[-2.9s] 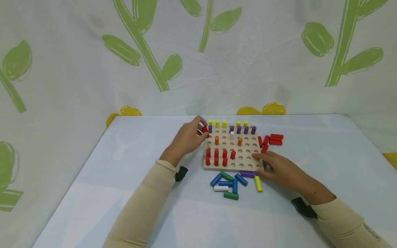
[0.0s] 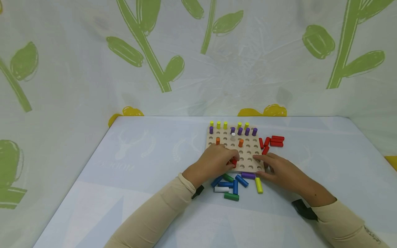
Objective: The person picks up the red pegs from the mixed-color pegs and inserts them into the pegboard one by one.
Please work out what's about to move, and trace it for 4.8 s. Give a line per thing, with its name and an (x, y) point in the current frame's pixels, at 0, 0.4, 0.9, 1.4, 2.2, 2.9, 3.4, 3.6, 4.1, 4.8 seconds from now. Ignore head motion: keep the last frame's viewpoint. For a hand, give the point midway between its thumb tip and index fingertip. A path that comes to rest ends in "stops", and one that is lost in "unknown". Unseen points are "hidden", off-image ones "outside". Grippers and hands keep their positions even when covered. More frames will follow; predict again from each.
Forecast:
left hand: (236, 165) (229, 149) (215, 153) (211, 160) stops
right hand: (254, 168) (253, 168) (253, 168) (260, 160) (263, 155) (263, 154) (264, 153) (264, 153) (264, 153) (259, 150)

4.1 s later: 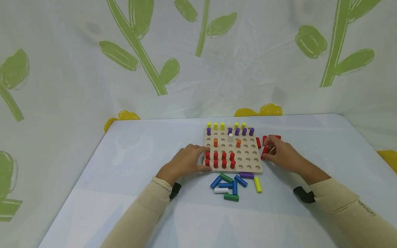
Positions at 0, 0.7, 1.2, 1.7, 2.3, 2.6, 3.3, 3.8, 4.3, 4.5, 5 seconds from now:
red peg: (264, 152) (257, 150) (248, 150) (243, 155) (242, 157) stops
right hand: (262, 153) (257, 150) (248, 149) (243, 157) (241, 160) (240, 159) (239, 160) (240, 157) (252, 145) (254, 143) (256, 142)

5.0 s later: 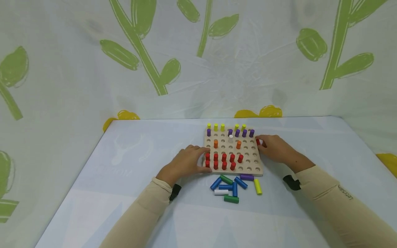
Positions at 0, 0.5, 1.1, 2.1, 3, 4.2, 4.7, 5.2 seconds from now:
red peg: (258, 143) (259, 144) (260, 145) (256, 149) (245, 164) (241, 165) stops
right hand: (256, 144) (257, 146) (258, 147) (252, 154) (242, 168) (239, 168) (249, 157) (261, 143)

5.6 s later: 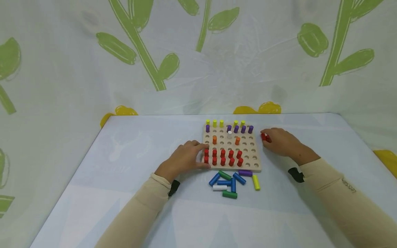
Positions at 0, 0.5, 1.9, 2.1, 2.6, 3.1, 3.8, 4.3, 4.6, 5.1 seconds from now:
red peg: (264, 137) (263, 137) (260, 139) (258, 140) (253, 145) (249, 152) stops
right hand: (262, 138) (262, 139) (257, 142) (255, 142) (250, 148) (246, 156) stops

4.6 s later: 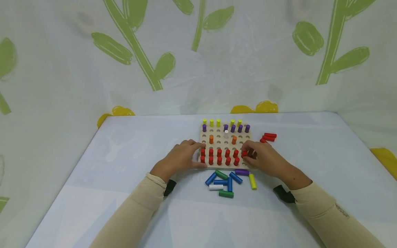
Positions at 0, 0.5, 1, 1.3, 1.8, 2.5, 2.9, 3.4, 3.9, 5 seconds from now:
red peg: (264, 141) (264, 141) (264, 141) (264, 141) (265, 143) (264, 146) (260, 145) (256, 148) (252, 158) (246, 162)
right hand: (241, 158) (241, 155) (255, 144) (262, 143) (262, 146) (261, 149) (257, 149) (253, 153) (249, 162) (244, 166)

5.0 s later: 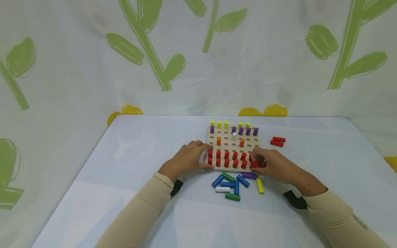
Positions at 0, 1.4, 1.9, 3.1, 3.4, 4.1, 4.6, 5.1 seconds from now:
red peg: (277, 143) (277, 143) (277, 143) (275, 151) (274, 151) (265, 153) (262, 156) (261, 157)
right hand: (251, 168) (256, 156) (267, 146) (271, 153) (270, 155) (261, 157) (258, 160) (258, 161)

